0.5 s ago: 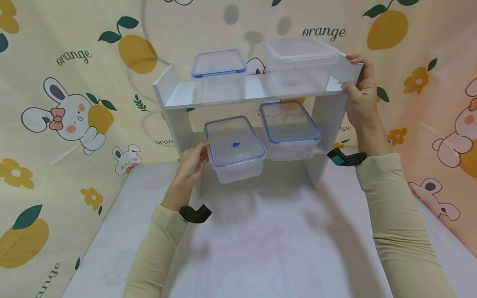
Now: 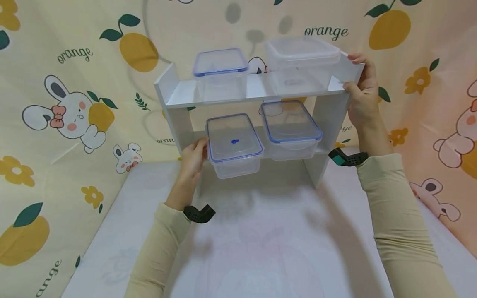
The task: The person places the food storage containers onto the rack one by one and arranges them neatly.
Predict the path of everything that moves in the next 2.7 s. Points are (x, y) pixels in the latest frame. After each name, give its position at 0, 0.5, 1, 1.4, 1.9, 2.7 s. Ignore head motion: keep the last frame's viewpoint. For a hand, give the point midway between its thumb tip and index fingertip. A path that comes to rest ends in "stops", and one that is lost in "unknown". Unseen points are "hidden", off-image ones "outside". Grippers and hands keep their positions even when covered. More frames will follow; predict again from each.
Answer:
clear rectangular container with blue-trimmed lid and blue dot: (234, 146) (234, 145) (234, 145) (234, 145) (231, 142) (225, 138)
left hand: (213, 138) (210, 153) (219, 156) (233, 155) (230, 154) (221, 150)

